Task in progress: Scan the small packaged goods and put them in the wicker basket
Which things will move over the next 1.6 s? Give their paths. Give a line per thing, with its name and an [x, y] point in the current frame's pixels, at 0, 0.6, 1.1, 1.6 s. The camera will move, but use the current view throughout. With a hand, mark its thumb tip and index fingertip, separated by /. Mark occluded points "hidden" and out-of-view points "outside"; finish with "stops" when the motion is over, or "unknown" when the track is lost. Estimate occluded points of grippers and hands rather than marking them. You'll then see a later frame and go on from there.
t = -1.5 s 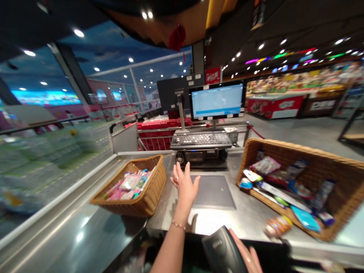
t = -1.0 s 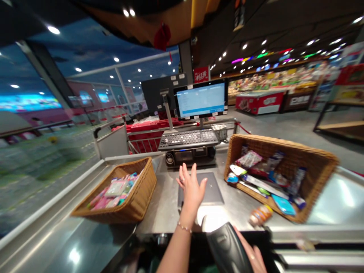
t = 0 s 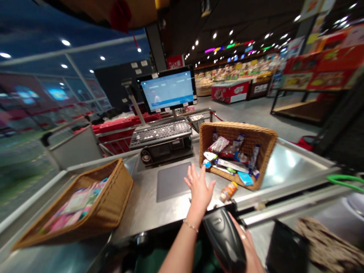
black handheld barcode scanner: [224, 238] [232, 237] stops
small orange bottle: [229, 191] [229, 191] [226, 185] [213, 179]
left hand: [212, 182]/[205, 167] [228, 199]/[225, 187] [222, 192]/[220, 184] [212, 188]/[208, 181]

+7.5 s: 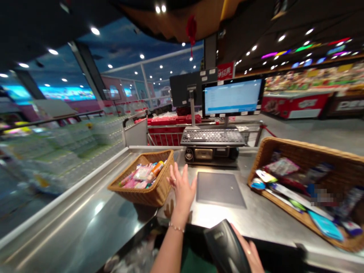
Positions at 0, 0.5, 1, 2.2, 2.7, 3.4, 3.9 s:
black handheld barcode scanner: hidden hidden [269, 266] outside outside outside [270, 272]
small whitish packet: hidden outside outside outside outside [264, 202] [224, 199]
left hand: [192, 177]/[186, 166] [215, 181]/[209, 167] [240, 188]/[234, 173] [327, 250]/[331, 234] [346, 262]/[363, 272] [261, 202]/[267, 207] [218, 198]/[222, 201]

